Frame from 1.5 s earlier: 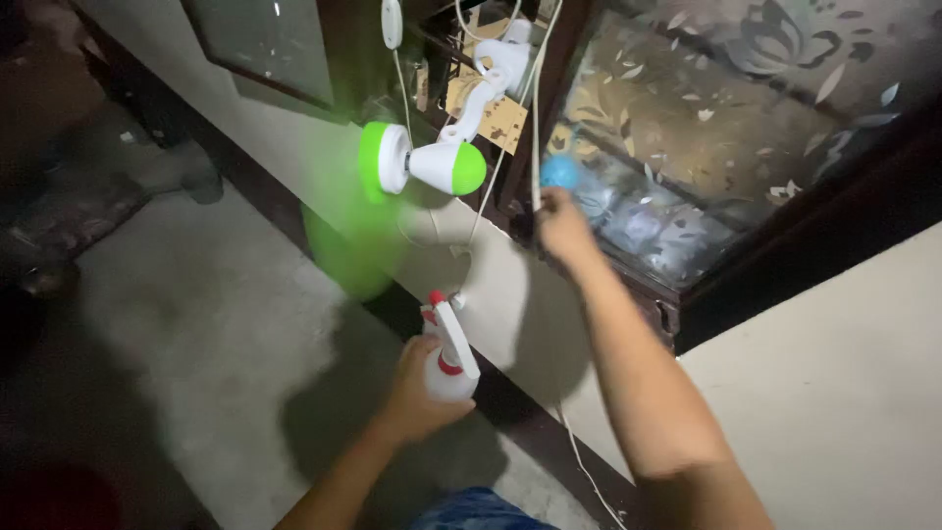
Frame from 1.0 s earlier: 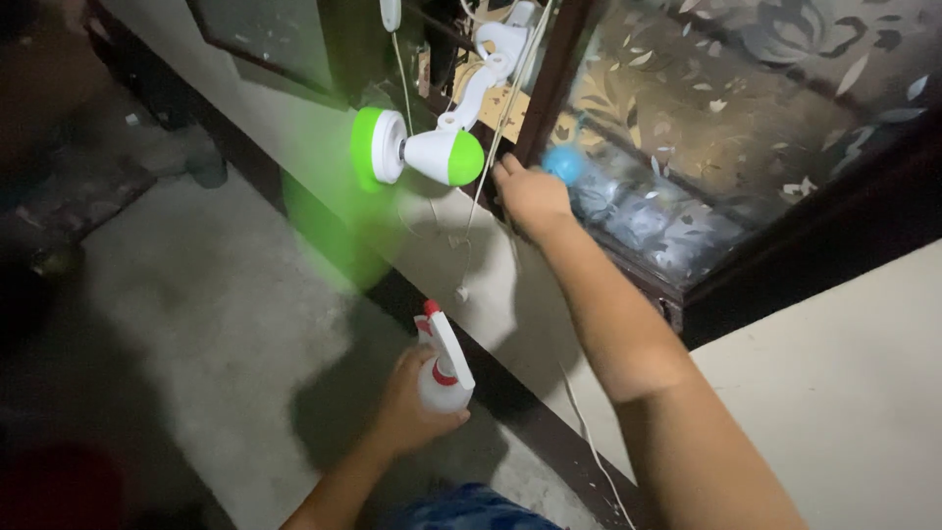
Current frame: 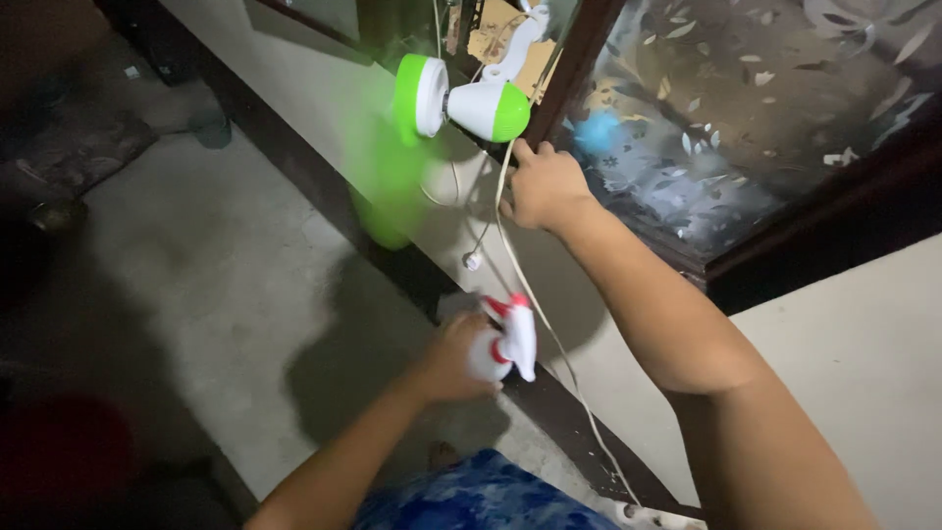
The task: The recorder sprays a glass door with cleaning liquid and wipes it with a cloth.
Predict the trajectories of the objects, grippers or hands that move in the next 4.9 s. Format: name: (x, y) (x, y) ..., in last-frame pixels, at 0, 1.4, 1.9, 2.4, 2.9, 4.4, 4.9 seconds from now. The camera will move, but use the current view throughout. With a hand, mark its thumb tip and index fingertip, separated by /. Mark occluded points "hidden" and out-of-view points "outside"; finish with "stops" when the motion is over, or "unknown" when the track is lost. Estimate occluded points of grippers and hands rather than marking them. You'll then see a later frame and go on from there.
white spray bottle with red nozzle: (497, 347) (512, 279) (490, 304) (455, 331) (429, 327) (665, 442) outside
gray-blue cloth: (458, 309) hidden hidden (436, 296) hidden hidden hidden
floral frosted glass door with dark frame: (729, 103) (737, 105) (728, 123) (699, 149) (690, 185) outside (899, 434)
left hand: (495, 389)/(490, 326) (516, 311)/(505, 268) (492, 341)/(480, 287) (462, 369)/(452, 312) (446, 360)/(428, 310) (657, 497)/(661, 429) outside/(753, 507)
right hand: (503, 207)/(519, 186) (532, 203)/(512, 196) (525, 221)/(515, 218) (499, 269)/(493, 264) (504, 340)/(498, 333) outside outside/(889, 525)

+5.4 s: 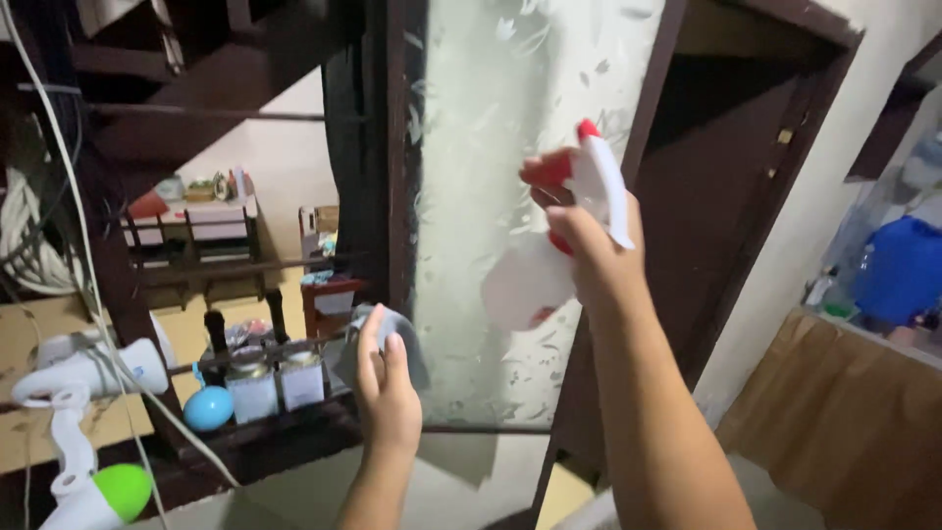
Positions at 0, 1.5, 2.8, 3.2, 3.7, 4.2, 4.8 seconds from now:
white spray bottle with red nozzle: (552, 250) (552, 484) (305, 529) (252, 480) (268, 475) (271, 448) (271, 448)
gray-blue cloth: (395, 346) (417, 464) outside outside outside (366, 524) (523, 346)
left hand: (392, 338)/(383, 309) (395, 438)/(391, 417) outside outside outside (363, 494)/(356, 459) (405, 393)/(370, 366)
right hand: (562, 217)/(546, 157) (546, 459)/(539, 425) (277, 521)/(295, 481) (229, 474)/(243, 436) (257, 474)/(266, 424) outside/(363, 500) (532, 398)/(532, 370)

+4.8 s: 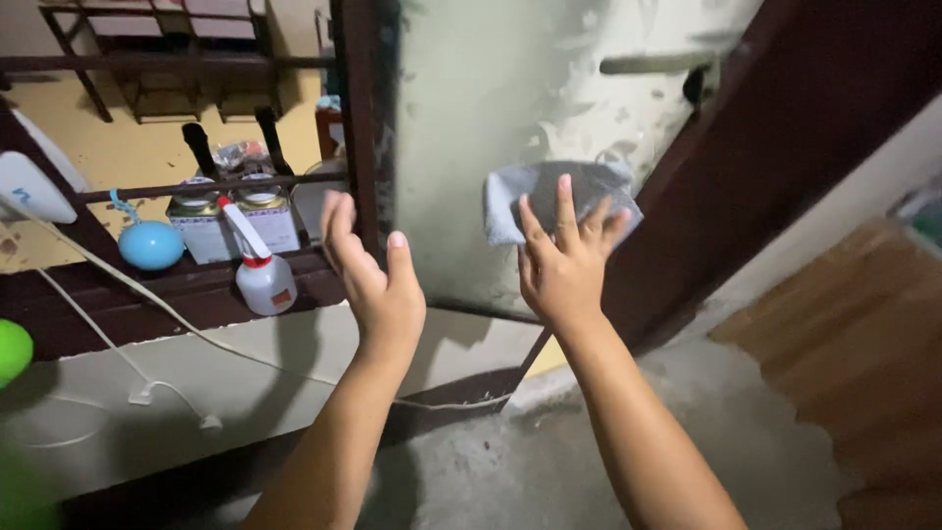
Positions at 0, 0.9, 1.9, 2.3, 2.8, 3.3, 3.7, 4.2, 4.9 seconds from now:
gray-blue cloth: (556, 202) (530, 396) (652, 440) (610, 431) (621, 429) (620, 441) (623, 458) (684, 484) (609, 434)
left hand: (393, 239)/(346, 198) (513, 339)/(509, 309) (480, 434)/(482, 377) (567, 415)/(570, 353) (571, 393)/(588, 380) (585, 394)/(581, 397) (592, 399)/(590, 402) (523, 384)/(529, 371) (601, 424)/(633, 438)
right hand: (554, 268)/(562, 233) (566, 395)/(564, 350) (696, 414)/(669, 395) (695, 432)/(670, 416) (703, 434)/(690, 415) (684, 459)/(681, 455) (691, 469)/(681, 476) (750, 500)/(738, 499) (625, 473)/(622, 443)

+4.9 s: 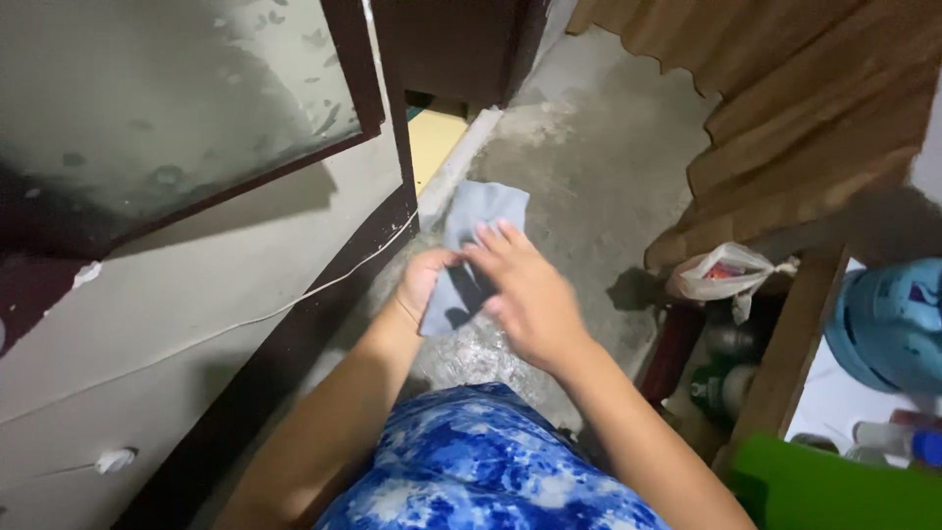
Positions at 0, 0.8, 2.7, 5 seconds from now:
gray-blue cloth: (471, 250) (355, 225) hidden hidden
left hand: (460, 245)/(502, 234) (285, 277)/(323, 208) outside unknown
right hand: (495, 282)/(485, 252) (403, 209)/(376, 173) unknown

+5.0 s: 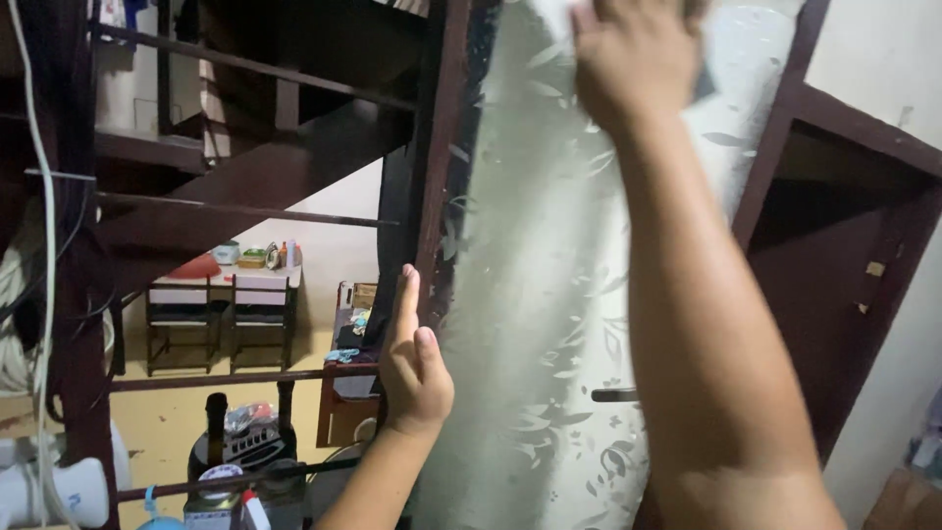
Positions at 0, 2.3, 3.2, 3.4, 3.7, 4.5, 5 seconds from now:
gray-blue cloth: (648, 37) (515, 74) (472, 236) (425, 447) (524, 454) (510, 321) (440, 437)
left hand: (418, 325)/(408, 272) (340, 352)/(324, 304) (344, 431)/(334, 381) (335, 460)/(328, 406) (335, 491)/(330, 444) (364, 431)/(362, 380) (346, 442)/(354, 390)
right hand: (610, 4)/outside (400, 45)/(406, 29) (411, 273)/(444, 219) (396, 491)/(379, 440) (513, 475)/(517, 432) (469, 363)/(506, 312) (419, 466)/(416, 423)

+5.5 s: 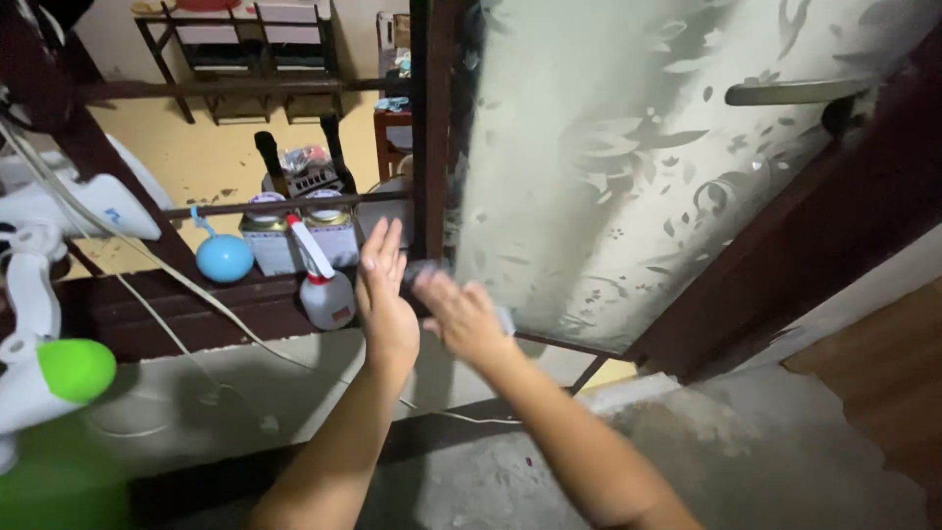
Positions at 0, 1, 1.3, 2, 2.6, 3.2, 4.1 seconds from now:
gray-blue cloth: (449, 294) (735, 244) (724, 232) (812, 55) (749, 190) (774, 136) (793, 111)
left hand: (363, 257)/(384, 221) (518, 321)/(488, 276) (593, 303)/(570, 253) (628, 230)/(609, 170) (648, 240)/(638, 192) (708, 119)/(697, 55) (772, 83)/(728, 107)
right hand: (430, 316)/(424, 276) (677, 257)/(764, 238) (649, 260)/(712, 227) (779, 94)/(829, 21) (704, 61)/(741, 63) (800, 103)/(816, 57) (731, 143)/(861, 65)

